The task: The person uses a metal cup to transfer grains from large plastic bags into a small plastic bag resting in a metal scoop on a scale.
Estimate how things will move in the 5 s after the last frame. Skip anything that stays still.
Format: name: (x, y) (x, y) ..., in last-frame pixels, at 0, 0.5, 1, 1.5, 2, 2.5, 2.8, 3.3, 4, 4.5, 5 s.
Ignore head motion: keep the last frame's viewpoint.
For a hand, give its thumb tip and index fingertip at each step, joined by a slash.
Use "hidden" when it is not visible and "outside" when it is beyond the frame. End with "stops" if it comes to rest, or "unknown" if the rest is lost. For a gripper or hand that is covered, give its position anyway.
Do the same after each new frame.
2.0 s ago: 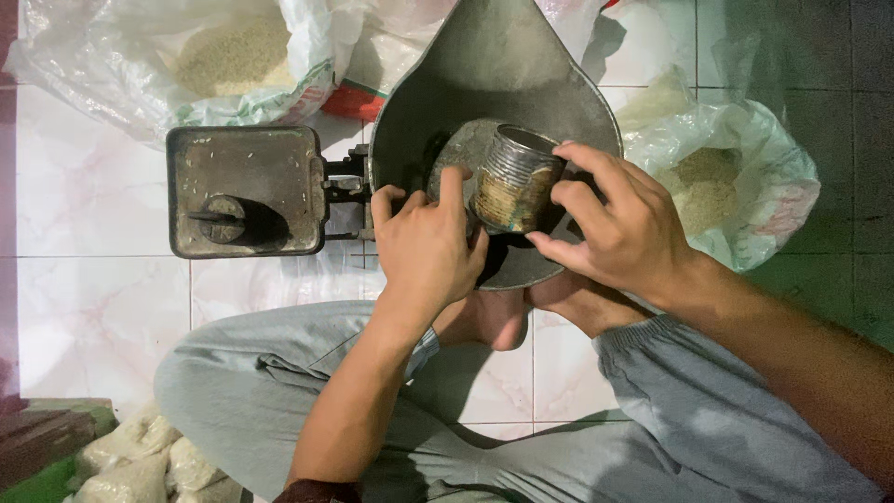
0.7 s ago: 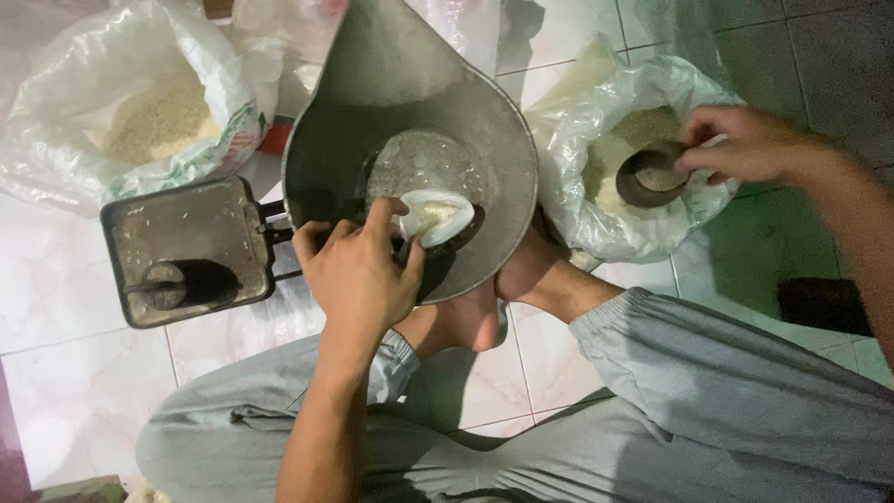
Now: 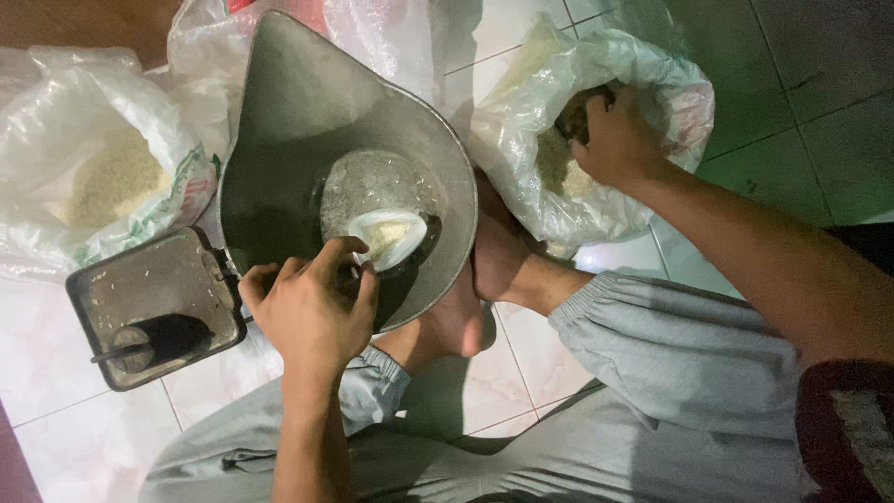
metal tin cup: (583, 116) (570, 128) (599, 129) (598, 53) (372, 189) (361, 210) (359, 209) (361, 186) (604, 157) (595, 129) (572, 141)
small clear plastic bag: (387, 238) (386, 238) (382, 238) (376, 243) (365, 246) (352, 259) (349, 259) (361, 242) (368, 238) stops
left hand: (364, 272)/(359, 257) (362, 274)/(359, 259) (364, 271)/(343, 246) (362, 272)/(336, 252) (358, 272)/(363, 265) (350, 275)/(358, 278) (350, 276)/(353, 276) (356, 275)/(356, 262) (351, 276)/(358, 261) stops
right hand: (574, 139)/(599, 103) (580, 134)/(604, 127) (629, 123)/(643, 110) (647, 47)/(674, 10) (406, 231)/(422, 171) (406, 250)/(404, 208) (403, 246)/(405, 213) (401, 233)/(422, 172) (593, 144)/(631, 129) (581, 144)/(622, 114) (557, 137)/(601, 141)

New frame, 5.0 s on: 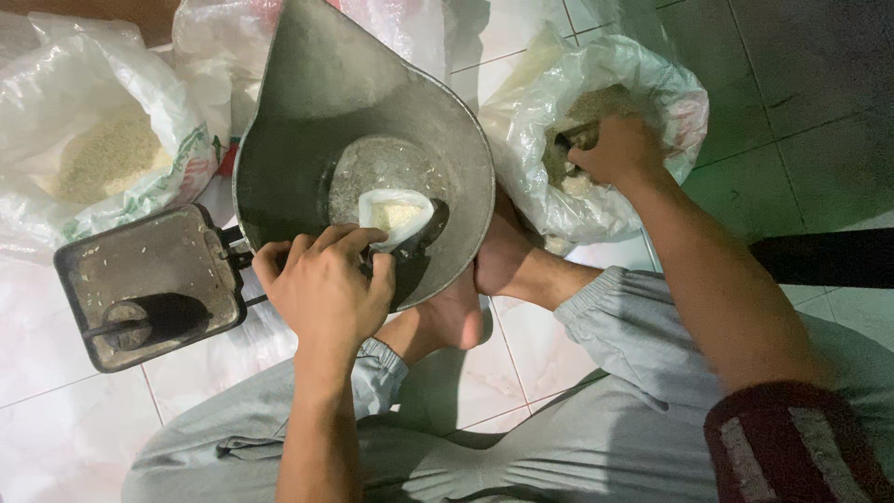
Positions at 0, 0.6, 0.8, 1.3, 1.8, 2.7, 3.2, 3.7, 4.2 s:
metal tin cup: (578, 141) (582, 154) (599, 153) (553, 103) (392, 164) (380, 177) (581, 119) (577, 154) (581, 155)
small clear plastic bag: (395, 217) (394, 217) (392, 217) (389, 216) (383, 220) (378, 230) (387, 214) stops
left hand: (375, 261)/(382, 246) (377, 261)/(383, 246) (374, 253)/(379, 241) (373, 251)/(378, 235) (373, 252)/(375, 241) (369, 253)/(368, 237) (377, 251)/(370, 224) (382, 250)/(371, 231) (370, 246)/(372, 247)
right hand: (564, 137)/(605, 142) (586, 140)/(606, 133) (618, 136)/(628, 129) (601, 85)/(608, 60) (422, 214)/(448, 163) (422, 228)/(438, 168) (610, 107)/(625, 88) (572, 148)/(601, 140) (436, 140)/(437, 146)

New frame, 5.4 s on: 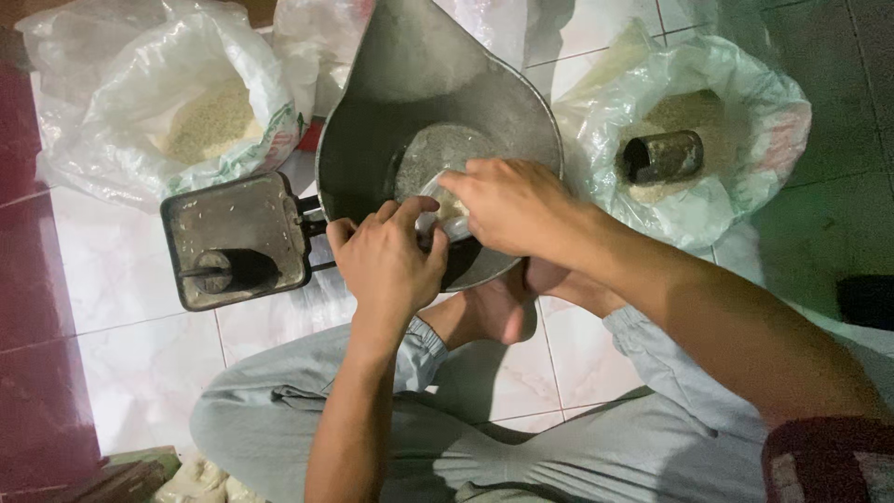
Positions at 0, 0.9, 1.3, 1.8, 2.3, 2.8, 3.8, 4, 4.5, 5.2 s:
right hand: (472, 211)/(458, 193) (481, 209)/(480, 209) (470, 202)/(467, 211) (473, 241)/(447, 201) (472, 229)/(455, 201) (449, 226)/(471, 223) (471, 247)/(482, 232) (458, 211)/(489, 224) (472, 213)/(490, 217) (727, 118)/(744, 111)

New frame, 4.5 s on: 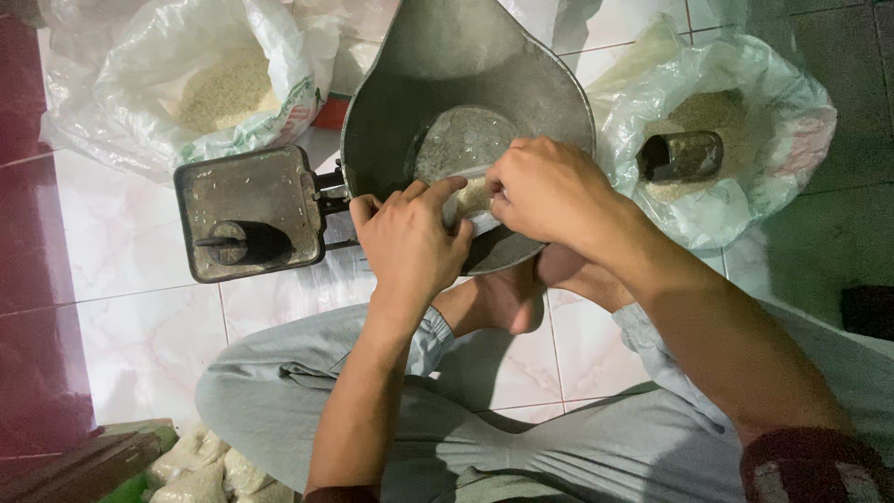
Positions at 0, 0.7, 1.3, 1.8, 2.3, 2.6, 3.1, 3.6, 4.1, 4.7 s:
metal tin cup: (680, 156) (680, 156) (681, 152) (673, 142) (679, 149) (688, 154) (718, 96) (493, 144) (466, 160) (578, 85)
small clear plastic bag: (472, 201) (479, 198) (481, 196) (478, 198) (477, 198) (477, 199) (474, 194) (470, 197) (446, 203) (474, 191)
left hand: (459, 222)/(463, 187) (464, 219)/(466, 179) (450, 206)/(440, 181) (441, 211)/(435, 177) (444, 219)/(433, 179) (446, 220)/(431, 181) (455, 209)/(433, 176) stops
right hand: (497, 199)/(513, 204) (754, 121)/(772, 114) (665, 159)/(709, 139) (657, 159)/(691, 142) (685, 154)/(710, 136) (699, 146)/(720, 136) (768, 122)/(807, 68) (531, 211)/(572, 147) (507, 205)/(532, 181) (633, 120)/(685, 88)

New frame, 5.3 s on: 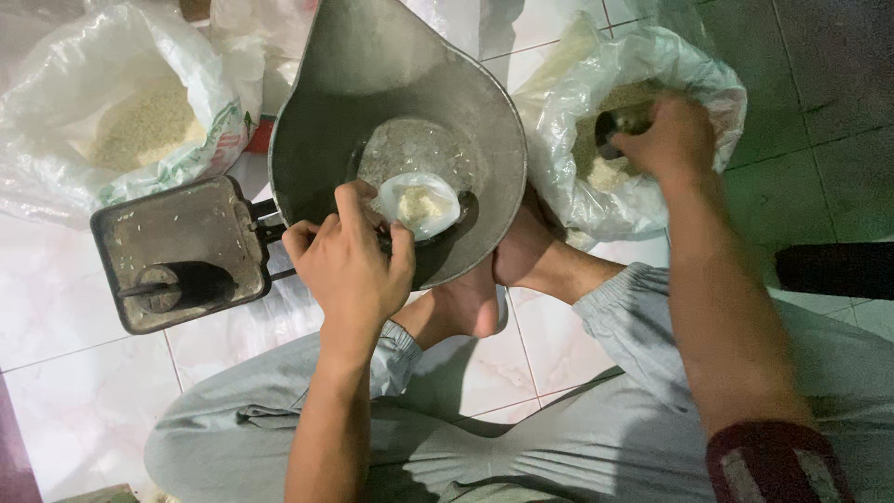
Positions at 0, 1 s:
metal tin cup: (623, 131) (599, 135)
right hand: (617, 137)/(652, 123) (594, 138)/(615, 138)

